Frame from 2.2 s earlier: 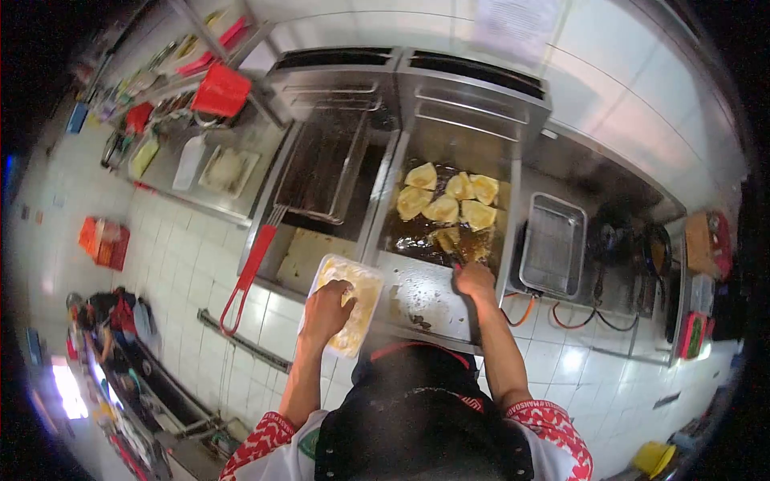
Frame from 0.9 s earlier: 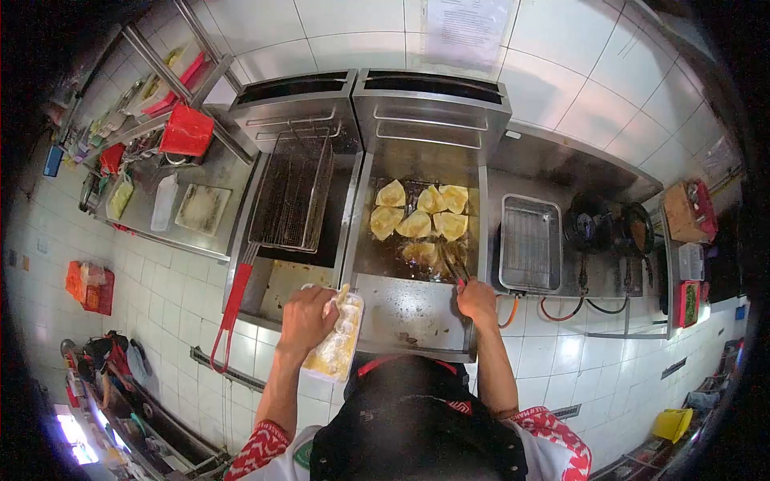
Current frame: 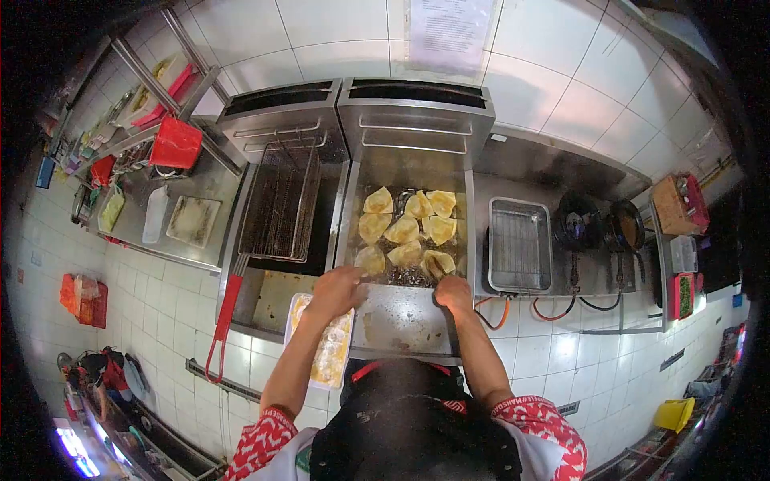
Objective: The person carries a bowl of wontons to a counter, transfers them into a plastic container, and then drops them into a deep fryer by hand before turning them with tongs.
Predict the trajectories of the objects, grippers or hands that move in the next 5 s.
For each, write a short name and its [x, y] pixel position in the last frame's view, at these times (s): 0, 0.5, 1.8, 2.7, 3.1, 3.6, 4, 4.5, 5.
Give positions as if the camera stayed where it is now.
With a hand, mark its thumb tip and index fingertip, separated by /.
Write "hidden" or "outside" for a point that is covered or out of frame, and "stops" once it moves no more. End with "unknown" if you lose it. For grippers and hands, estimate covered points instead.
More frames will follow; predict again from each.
red-handled metal tongs: [437, 272] [436, 262] [444, 268] [439, 271] [409, 271] [418, 272] [420, 274] [421, 271] [400, 283]
yellow wonton: [404, 254] [404, 254] [404, 254] [404, 254] [384, 257] [392, 258] [396, 259] [399, 264] [404, 263]
yellow wonton: [439, 261] [426, 254] [429, 256] [424, 266] [433, 259] stops
left hand: [364, 288]/[362, 277] [314, 348]/[309, 339] [335, 403]/[336, 402] stops
right hand: [441, 288]/[447, 289] [446, 278]/[449, 280] [444, 282]/[454, 281] [440, 281]/[452, 283] [422, 283]/[430, 281] [421, 290]/[437, 285] [424, 291]/[442, 285] [427, 285]/[441, 280] [405, 284]/[417, 282]

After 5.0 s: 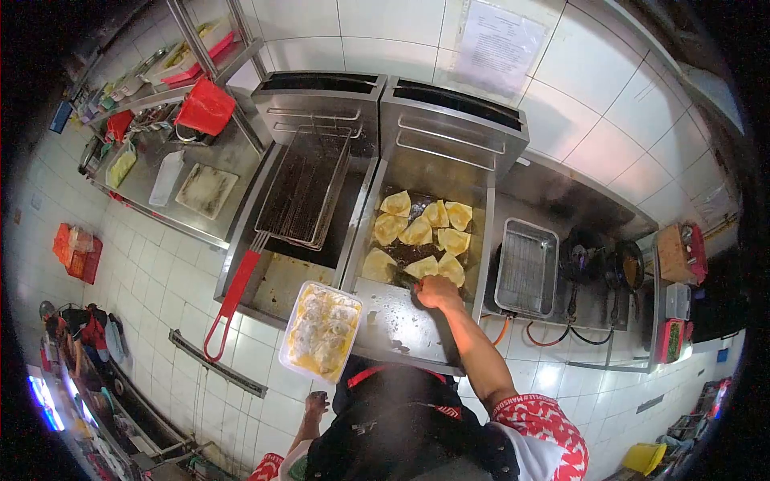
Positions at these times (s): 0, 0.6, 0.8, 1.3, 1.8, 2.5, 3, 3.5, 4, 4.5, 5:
red-handled metal tongs: [413, 286] [419, 285] [423, 282] [433, 270] [437, 272] [437, 271] [423, 268] [427, 273] [426, 275] stops
left hand: [324, 392]/[327, 391] [326, 392]/[327, 392] [325, 395]/[327, 394] [325, 390]/[326, 389] [326, 391]/[328, 390] [326, 390]/[327, 388] [321, 392]/[324, 392] [260, 365]/[256, 361] [322, 341]/[321, 329] [323, 364]/[319, 353] [322, 359]/[319, 355]
right hand: [419, 288]/[429, 288] [422, 290]/[435, 291] [426, 296]/[441, 296] [438, 286]/[451, 282] [440, 288]/[455, 284] [445, 284]/[455, 281] [433, 282]/[444, 278] [433, 286]/[448, 278] [434, 293]/[448, 282] [432, 301]/[444, 289] [434, 301]/[448, 291]

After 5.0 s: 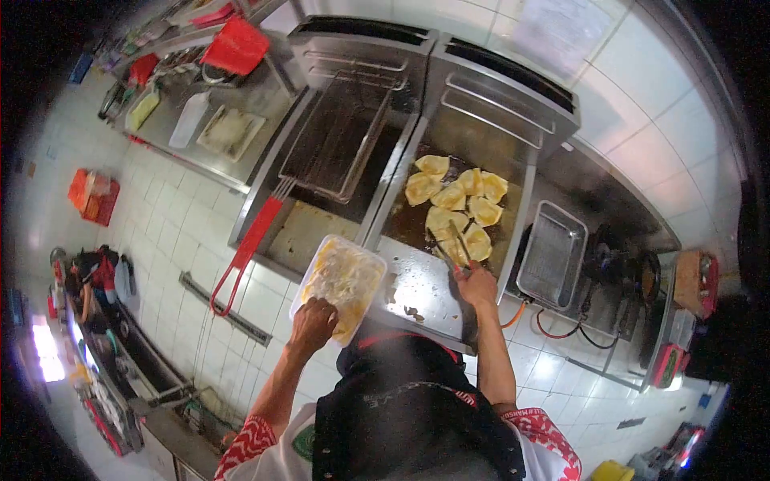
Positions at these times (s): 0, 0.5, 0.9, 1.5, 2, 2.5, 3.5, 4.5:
red-handled metal tongs: [455, 251] [457, 254] [473, 253] [456, 256] [442, 259] [455, 286] [466, 344] [454, 324]
floured yellow wonton: hidden [327, 293] [408, 226] [408, 222] stops
left hand: [335, 319]/[333, 315] [344, 305]/[338, 292] [410, 226]/[411, 197] [456, 318]/[468, 288] outside [483, 445]/[511, 421] [316, 416]/[316, 416] [311, 392]/[313, 394]
right hand: [459, 273]/[474, 265] [458, 275]/[473, 269] [472, 279]/[487, 274] [437, 262]/[448, 256] [441, 281]/[457, 273] [449, 329]/[464, 324] [454, 368]/[475, 359] [453, 349]/[467, 338]

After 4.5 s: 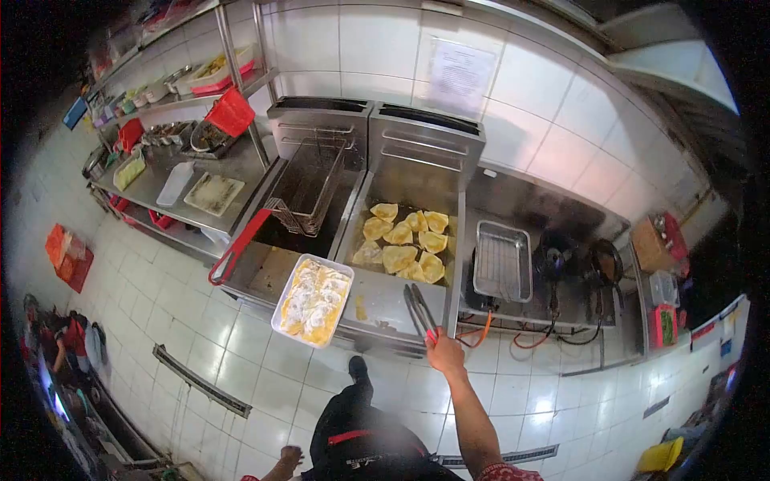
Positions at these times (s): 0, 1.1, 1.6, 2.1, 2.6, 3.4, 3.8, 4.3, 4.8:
red-handled metal tongs: [422, 316] [386, 255] [386, 252] [390, 261] [388, 255] [398, 263] [399, 261] [435, 233] [442, 235]
floured yellow wonton: [367, 254] [367, 254] [368, 248] [369, 249] [370, 248] [374, 234] stops
left hand: [298, 442]/[301, 444] [305, 395]/[308, 396] [314, 379]/[315, 378] [317, 377]/[319, 379] [319, 381]/[321, 381] [315, 376]/[320, 377] stops
right hand: [428, 338]/[438, 330] [393, 269]/[405, 265] [394, 265]/[404, 260] [401, 270]/[407, 270] [402, 265]/[409, 262] [402, 269]/[413, 264] [403, 268]/[414, 261] [430, 243]/[425, 255] [439, 239]/[432, 248]

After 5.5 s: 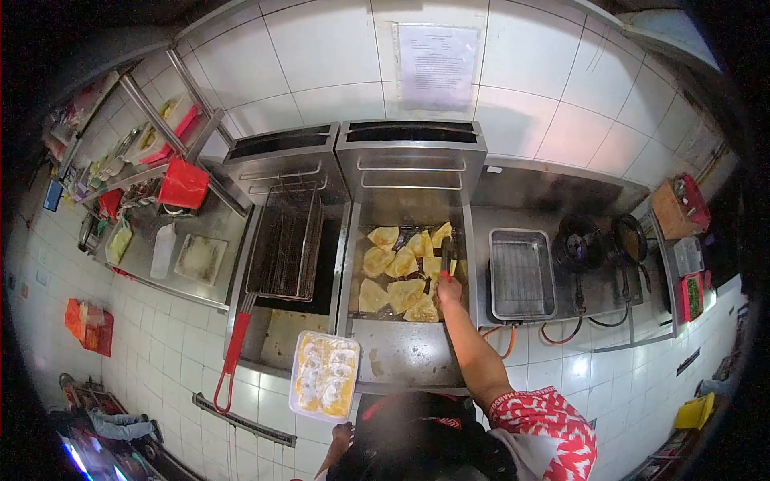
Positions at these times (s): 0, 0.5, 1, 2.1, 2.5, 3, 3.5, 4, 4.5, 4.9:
red-handled metal tongs: [445, 261] [428, 267] [428, 263] [435, 267] [432, 264] [428, 259] [406, 259] [401, 256] [410, 262] [399, 277]
right hand: [441, 273]/[440, 277] [433, 292]/[445, 284] [430, 282]/[442, 282] [439, 282]/[441, 272] [437, 275]/[441, 274] [432, 272]/[431, 278] [415, 271]/[420, 277] [408, 263]/[408, 271] [417, 271]/[420, 258] [407, 286]/[408, 290]

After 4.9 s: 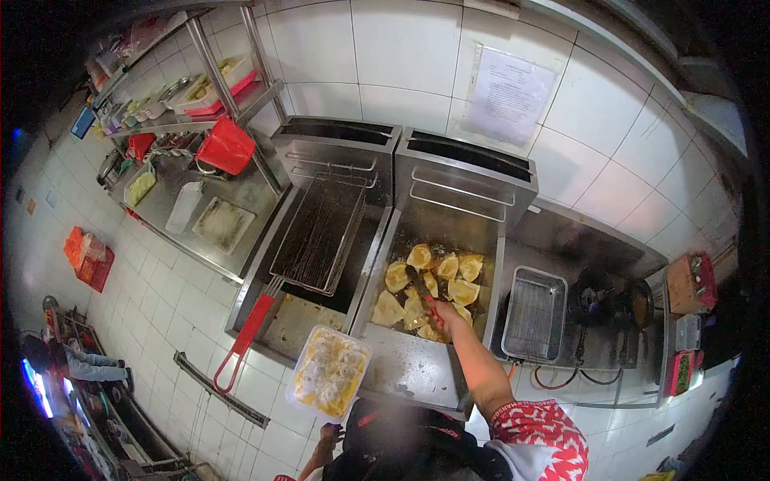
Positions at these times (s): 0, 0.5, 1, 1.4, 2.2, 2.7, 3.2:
red-handled metal tongs: [423, 292] [419, 284] [420, 303] [445, 307] [419, 314] [447, 310] [452, 313]
right hand: [429, 302]/[428, 307] [430, 300]/[430, 299] [433, 324]/[442, 317] [450, 319]/[451, 324] [426, 326]/[436, 320] [447, 320]/[443, 328] [453, 315]/[448, 321]

